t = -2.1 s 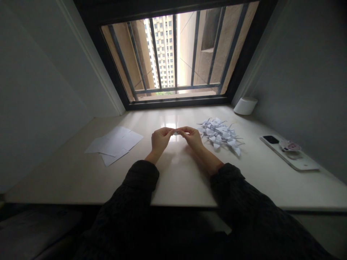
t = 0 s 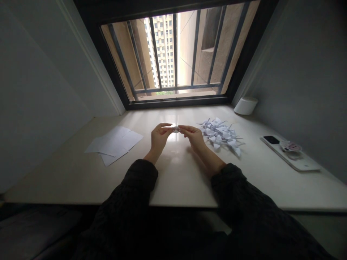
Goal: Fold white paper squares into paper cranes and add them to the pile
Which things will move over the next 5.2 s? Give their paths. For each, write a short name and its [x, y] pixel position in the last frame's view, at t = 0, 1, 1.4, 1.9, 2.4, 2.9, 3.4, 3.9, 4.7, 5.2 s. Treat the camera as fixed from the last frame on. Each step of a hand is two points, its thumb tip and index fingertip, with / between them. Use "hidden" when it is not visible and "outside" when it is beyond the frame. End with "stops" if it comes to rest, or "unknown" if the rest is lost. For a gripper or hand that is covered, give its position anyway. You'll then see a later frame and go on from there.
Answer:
left hand: [175, 129]/[171, 126] [174, 129]/[174, 128] [172, 129]/[174, 132] [174, 128]/[176, 133] [180, 136]/[178, 137] [178, 135]/[178, 136] [178, 133]/[178, 133] stops
right hand: [179, 130]/[179, 127] [177, 130]/[177, 127] [173, 135]/[172, 128] [178, 130]/[178, 132] [178, 130]/[179, 133] [179, 129]/[178, 129] [180, 128]/[178, 130] [178, 129]/[179, 131] [182, 126]/[181, 128] [181, 127]/[180, 128]

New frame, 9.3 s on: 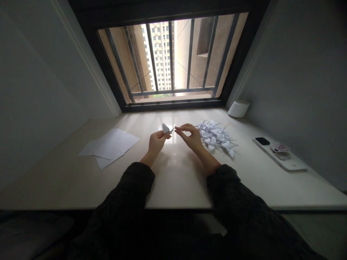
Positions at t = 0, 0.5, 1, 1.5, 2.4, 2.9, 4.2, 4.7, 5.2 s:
right hand: [176, 131]/[175, 128] [176, 131]/[177, 130] [178, 128]/[177, 130] [177, 131]/[177, 136] [176, 131]/[177, 131] stops

